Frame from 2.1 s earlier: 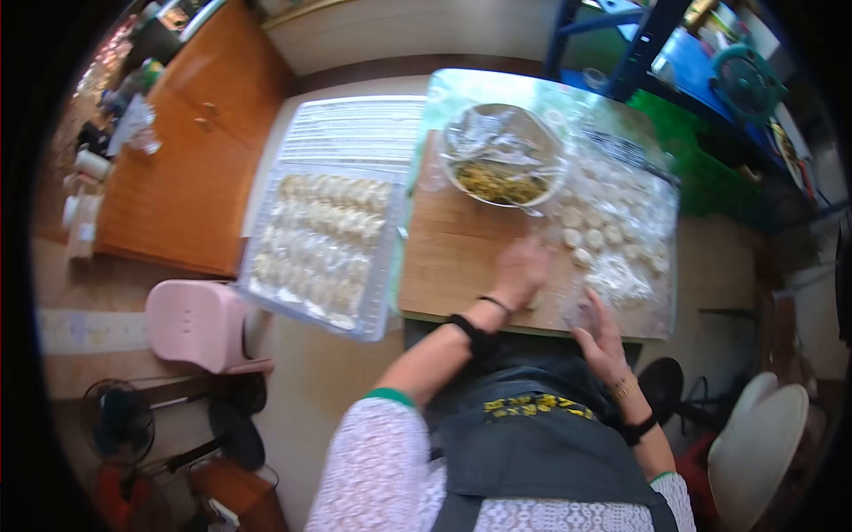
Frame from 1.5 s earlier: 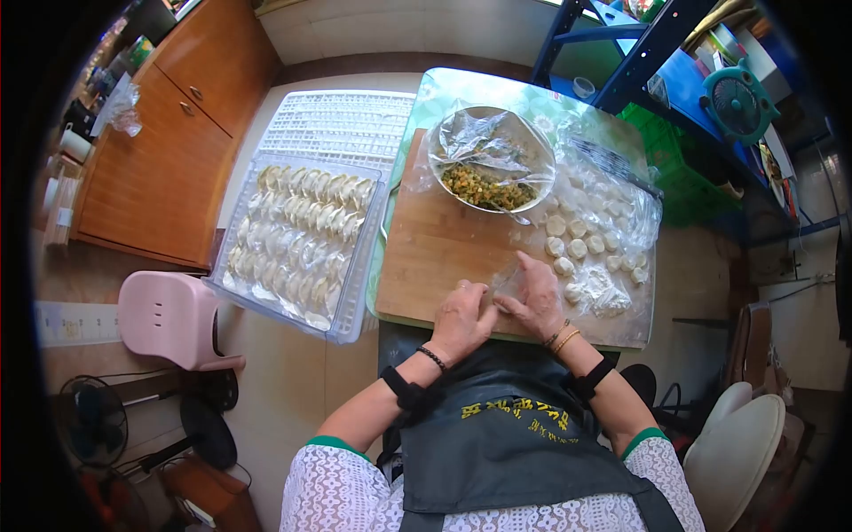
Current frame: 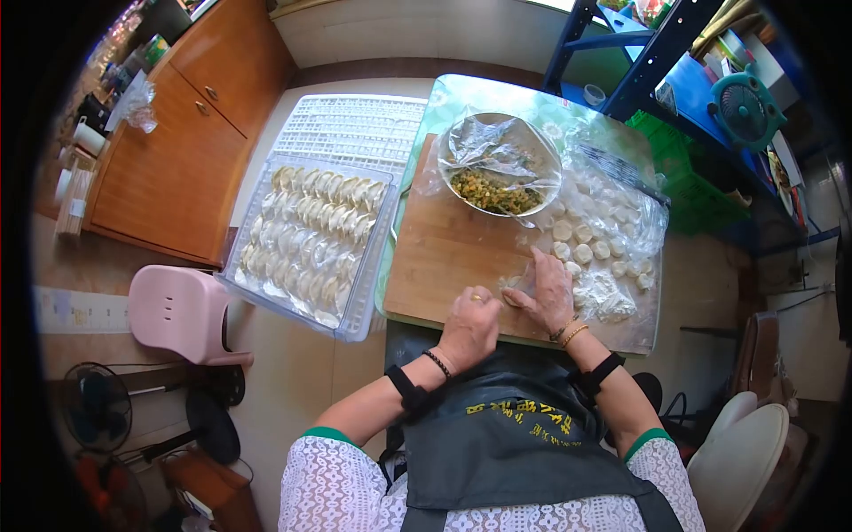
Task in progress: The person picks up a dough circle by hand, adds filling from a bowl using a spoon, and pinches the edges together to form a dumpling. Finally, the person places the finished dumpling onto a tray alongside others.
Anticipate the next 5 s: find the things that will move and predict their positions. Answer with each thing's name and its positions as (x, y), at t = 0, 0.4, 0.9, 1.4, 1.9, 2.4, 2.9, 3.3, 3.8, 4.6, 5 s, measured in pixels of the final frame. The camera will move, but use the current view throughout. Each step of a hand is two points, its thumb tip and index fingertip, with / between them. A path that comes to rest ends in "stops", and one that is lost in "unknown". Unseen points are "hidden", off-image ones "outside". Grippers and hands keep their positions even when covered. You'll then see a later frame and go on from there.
round piece of dough: hidden (520, 291) (516, 288) (512, 291) (511, 294) (518, 298) (524, 302) (517, 304) (502, 302) (490, 301) (483, 302)
clear rolling pin: (520, 281) (544, 271) (541, 268) (526, 268) (522, 265) (538, 300) (549, 275) (527, 284) (513, 290) (504, 274) (490, 269)
left hand: (491, 317)/(498, 309) (524, 358)/(530, 319) (517, 349)/(520, 311) (513, 348)/(522, 310) (507, 345)/(513, 310) (520, 362)/(537, 327) (508, 352)/(524, 323) (511, 359)/(524, 326) (507, 360)/(520, 327) (488, 355)/(497, 319) (483, 354)/(492, 318)
right hand: (509, 290)/(533, 246) (535, 289)/(552, 249) (519, 276)/(542, 237) (507, 274)/(528, 236) (506, 269)/(528, 233) (528, 311)/(542, 267) (530, 281)/(550, 244) (517, 282)/(537, 245) (506, 288)/(519, 251) (488, 281)/(500, 241) (477, 275)/(494, 236)

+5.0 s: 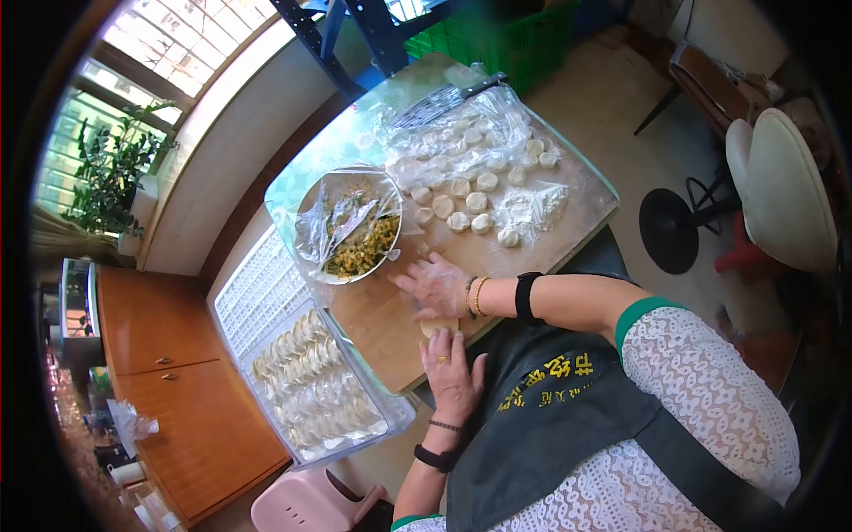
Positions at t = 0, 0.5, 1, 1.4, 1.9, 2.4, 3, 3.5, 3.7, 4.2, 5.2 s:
round piece of dough: (439, 326) (451, 306) (444, 311) (444, 313) (433, 323) (448, 310) (436, 319) (427, 326) (430, 320) (449, 304) (437, 308)
clear rolling pin: (421, 298) (456, 302) (438, 287) (431, 268) (424, 289) (448, 306) (437, 317) (428, 325) (415, 285) (443, 295) (430, 266)
left hand: (480, 358)/(456, 331) (507, 342)/(483, 310) (500, 347)/(473, 319) (497, 349)/(470, 326) (490, 353)/(461, 330) (507, 341)/(479, 315) (504, 347)/(473, 323) (494, 349)/(462, 329) (490, 354)/(460, 333) (511, 338)/(483, 310) (499, 340)/(469, 317)
right hand: (418, 312)/(397, 275) (459, 318)/(430, 287) (446, 302)/(415, 269) (428, 289)/(410, 246) (423, 305)/(402, 264) (456, 314)/(422, 282) (451, 327)/(411, 304) (440, 333)/(400, 315) (417, 305)/(391, 266) (454, 307)/(417, 278) (428, 286)/(412, 243)

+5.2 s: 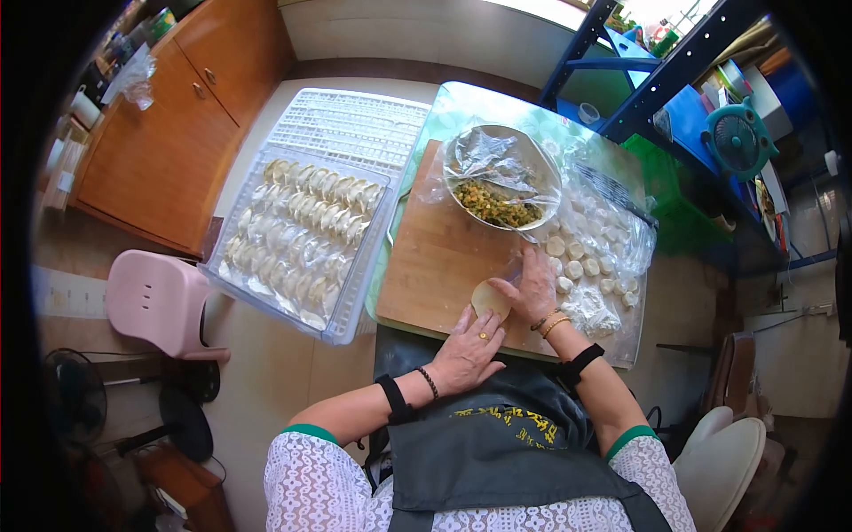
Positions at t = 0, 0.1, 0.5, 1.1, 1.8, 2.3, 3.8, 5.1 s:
clear rolling pin: (515, 270) (523, 266) (493, 286) (504, 284) (483, 293) (509, 270) (492, 301) (532, 279)
left hand: (502, 366)/(503, 329) (498, 361)/(497, 326) (495, 364)/(495, 327) (504, 362)/(505, 323) (497, 361)/(496, 325) (495, 347)/(494, 310) (488, 370)/(498, 334) (493, 354)/(498, 319)
right hand: (498, 279)/(524, 243) (508, 276)/(532, 241) (479, 292)/(498, 249) (500, 303)/(512, 259) (482, 306)/(491, 261) (502, 289)/(513, 247) (481, 312)/(494, 273) (522, 290)/(541, 254)

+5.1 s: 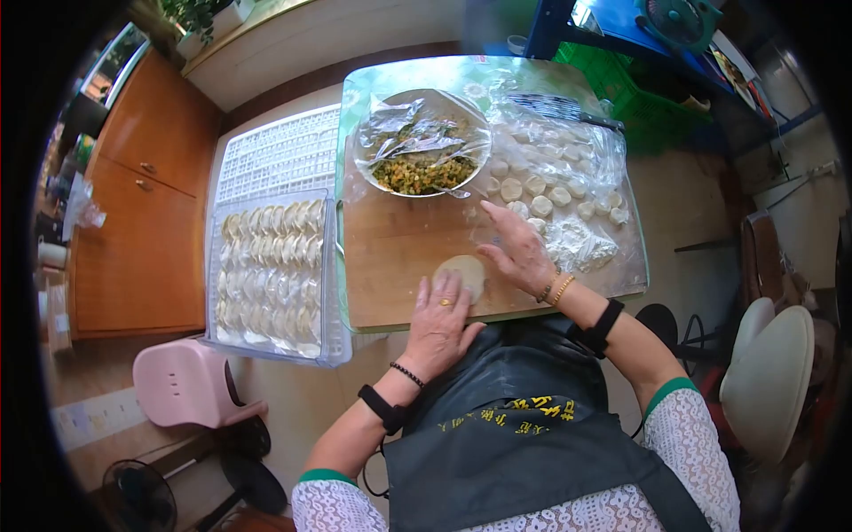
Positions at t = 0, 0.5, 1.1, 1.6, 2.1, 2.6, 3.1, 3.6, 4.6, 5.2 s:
round piece of dough: (459, 278) (475, 283) (456, 279) (442, 286) (444, 284) (462, 279) (457, 279) (454, 277) (469, 272) (448, 273)
clear rolling pin: (487, 235) (485, 249) (466, 266) (446, 285) (473, 225) (476, 256) (466, 275) (477, 219) (476, 253) (481, 229)
left hand: (478, 328)/(469, 290) (503, 343)/(499, 303) (491, 347)/(482, 308) (483, 351)/(472, 310) (479, 340)/(462, 303) (505, 349)/(494, 310) (501, 348)/(490, 308) (489, 339)/(473, 302) (495, 334)/(485, 292) (482, 330)/(468, 294)
right hand: (482, 251)/(486, 205) (471, 264)/(484, 210) (453, 276)/(461, 225) (452, 302)/(437, 259) (462, 239)/(467, 196) (461, 275)/(470, 221) (468, 290)/(452, 249) (465, 237)/(473, 192) (473, 276)/(468, 225) (474, 250)/(482, 203)

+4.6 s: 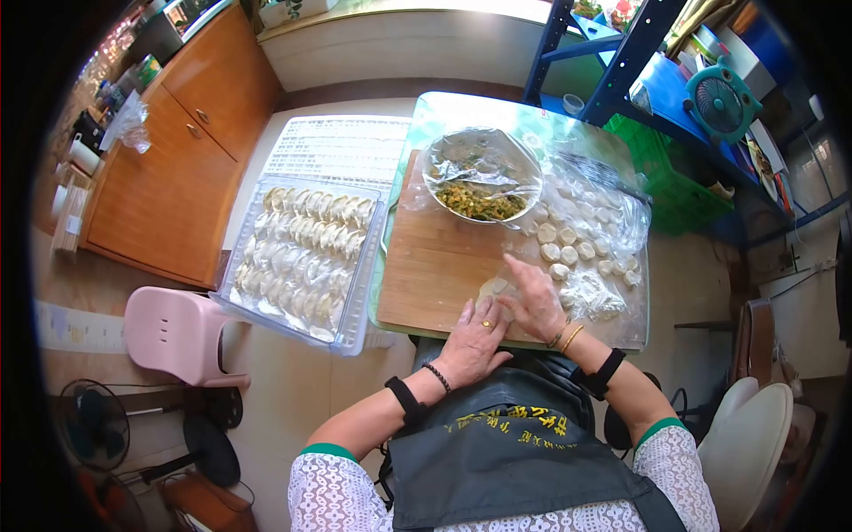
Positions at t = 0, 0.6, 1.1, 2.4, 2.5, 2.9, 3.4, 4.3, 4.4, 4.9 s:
round piece of dough: (498, 297) (480, 293) (471, 289) (459, 291) (465, 291) (465, 294) (490, 305) (477, 300) (473, 299) (488, 301)
clear rolling pin: (510, 281) (516, 262) (508, 257) (468, 285) (478, 265) (511, 252) (502, 305) (500, 265) (509, 263) (498, 286)
left hand: (508, 356)/(508, 316) (498, 350)/(494, 315) (494, 346)/(487, 313) (486, 366)/(483, 331) (485, 364)/(483, 328) (472, 336)/(464, 307) (501, 367)/(507, 334) (484, 350)/(488, 320) (476, 341)/(478, 312) (497, 366)/(505, 332)
right hand: (502, 300)/(509, 255) (506, 279)/(522, 240) (494, 269)/(517, 234) (459, 303)/(467, 260) (456, 283)/(478, 238) (498, 267)/(517, 237) (493, 317)/(506, 277) (485, 273)/(505, 247) (495, 272)/(516, 242) (482, 298)/(504, 258)

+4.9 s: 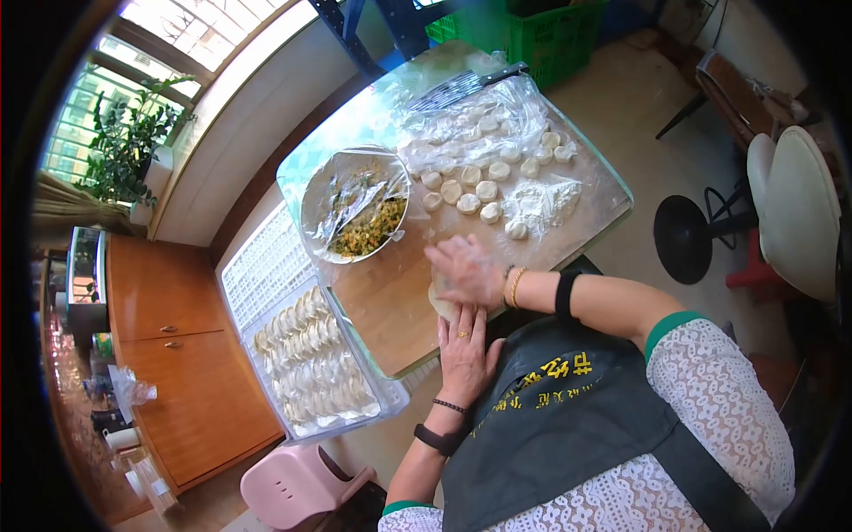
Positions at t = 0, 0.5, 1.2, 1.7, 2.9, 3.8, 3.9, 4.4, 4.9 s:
round piece of dough: (446, 298) (440, 302) (435, 310) (428, 312) (429, 310) (412, 320) (413, 319) (439, 304) (439, 304)
clear rolling pin: (445, 278) (438, 269) (431, 266) (407, 266) (422, 296) (420, 311) (416, 293) (433, 280) (433, 246)
left hand: (500, 342)/(481, 311) (485, 337)/(465, 310) (485, 351)/(459, 325) (475, 351)/(449, 329) (487, 349)/(460, 325) (469, 353)/(441, 335) (468, 352)/(439, 335) (491, 333)/(463, 308) (495, 343)/(470, 319)
right hand: (441, 299)/(428, 252) (437, 286)/(417, 247) (431, 283)/(409, 247) (402, 291)/(389, 244) (436, 312)/(401, 279) (437, 323)/(399, 302) (422, 309)/(393, 273) (451, 289)/(415, 261) (430, 269)/(417, 229)

